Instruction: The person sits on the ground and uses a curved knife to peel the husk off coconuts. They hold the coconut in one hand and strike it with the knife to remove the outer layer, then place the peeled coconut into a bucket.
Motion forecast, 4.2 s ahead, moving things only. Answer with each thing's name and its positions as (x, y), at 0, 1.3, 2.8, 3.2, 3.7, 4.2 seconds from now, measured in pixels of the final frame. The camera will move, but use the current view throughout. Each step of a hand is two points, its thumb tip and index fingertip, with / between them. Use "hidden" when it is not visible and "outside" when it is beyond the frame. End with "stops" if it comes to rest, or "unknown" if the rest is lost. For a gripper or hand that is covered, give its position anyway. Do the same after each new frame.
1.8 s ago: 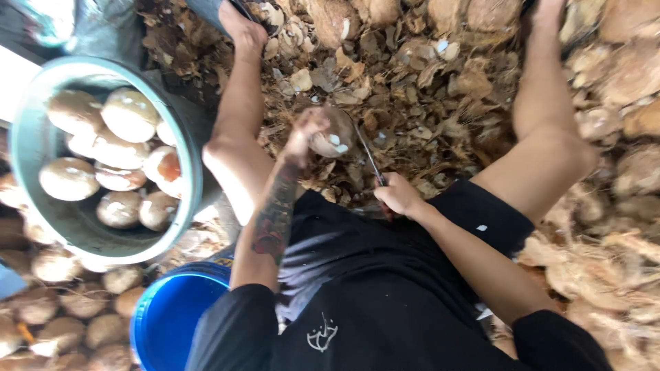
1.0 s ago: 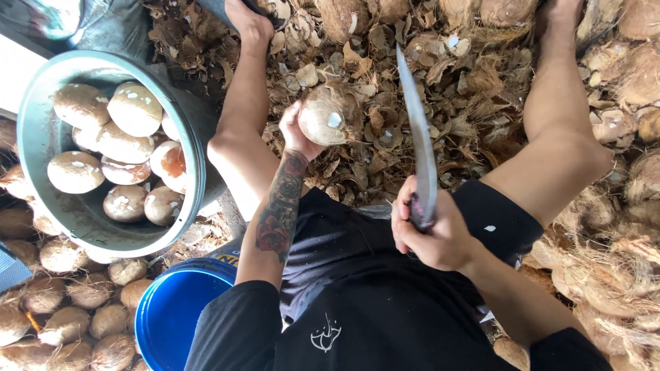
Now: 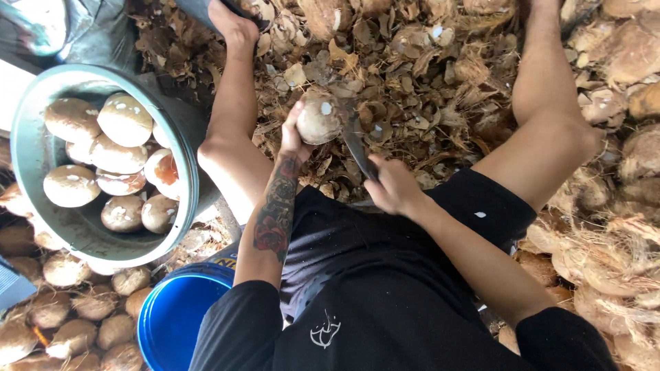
brown coconut with white spots: (320, 118) (315, 121) (309, 116) (299, 118) (321, 136) (311, 122)
curved knife: (360, 153) (351, 163) (537, 249) (375, 160) (373, 165) (491, 217)
left hand: (296, 101)/(318, 99) (290, 106)/(315, 104) (282, 106)/(307, 99) (280, 99)/(307, 91) (283, 104)/(313, 98) (286, 103)/(309, 101)
right hand: (361, 188)/(366, 181) (343, 218)/(356, 218) (394, 206)/(408, 214) (371, 193)/(373, 195) (368, 195)/(371, 205) (380, 200)/(389, 209)

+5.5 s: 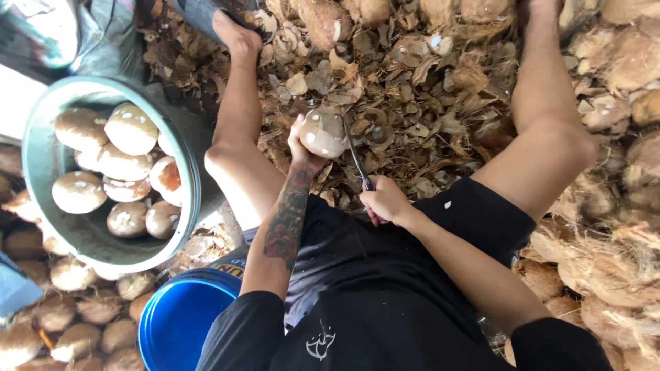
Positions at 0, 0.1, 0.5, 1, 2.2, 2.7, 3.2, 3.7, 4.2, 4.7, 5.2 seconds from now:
brown coconut with white spots: (324, 133) (323, 127) (308, 122) (320, 137) (328, 139) (320, 129) (312, 131) (322, 130) (311, 124) (323, 121) (332, 128)
curved knife: (359, 165) (359, 166) (382, 169) (375, 166) (350, 163) (373, 135) (381, 133) (351, 173) (334, 169) (380, 124) (391, 116)
left hand: (302, 116)/(324, 114) (303, 115)/(325, 113) (282, 100)/(319, 96) (303, 101)/(326, 107) (320, 112)/(331, 123) (289, 107)/(321, 105) (288, 113)/(319, 111) (285, 112)/(319, 106) (282, 111)/(312, 108) (288, 104)/(323, 102) (307, 105)/(331, 110)
right hand: (365, 202)/(367, 201) (361, 202)/(364, 200) (368, 225)/(378, 223) (385, 205)/(391, 209) (369, 187)/(371, 180) (375, 174)/(381, 166) (382, 167)/(384, 163) (362, 198)/(373, 182) (364, 187)/(365, 174) (381, 156)/(387, 143) (385, 148)/(398, 136)

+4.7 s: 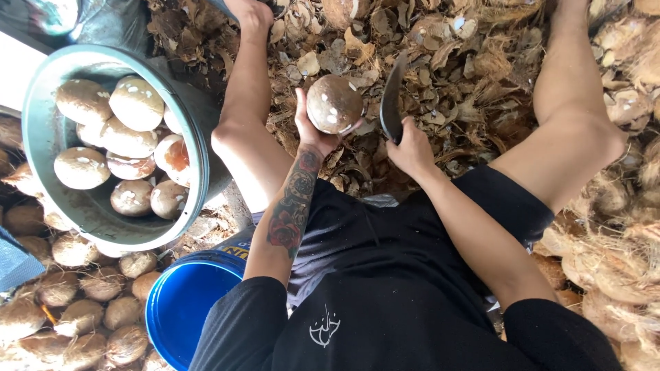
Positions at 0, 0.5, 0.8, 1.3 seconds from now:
brown coconut with white spots: (334, 104) (342, 112) (339, 111) (179, 119)
curved knife: (391, 108) (403, 100) hidden hidden
left hand: (299, 84)/(334, 83) (318, 87)/(341, 93) (323, 88)/(327, 91) (136, 138)/(152, 111)
right hand: (391, 142)/(398, 129) (396, 134)/(409, 122) (336, 124)/(350, 90) (204, 137)/(170, 92)

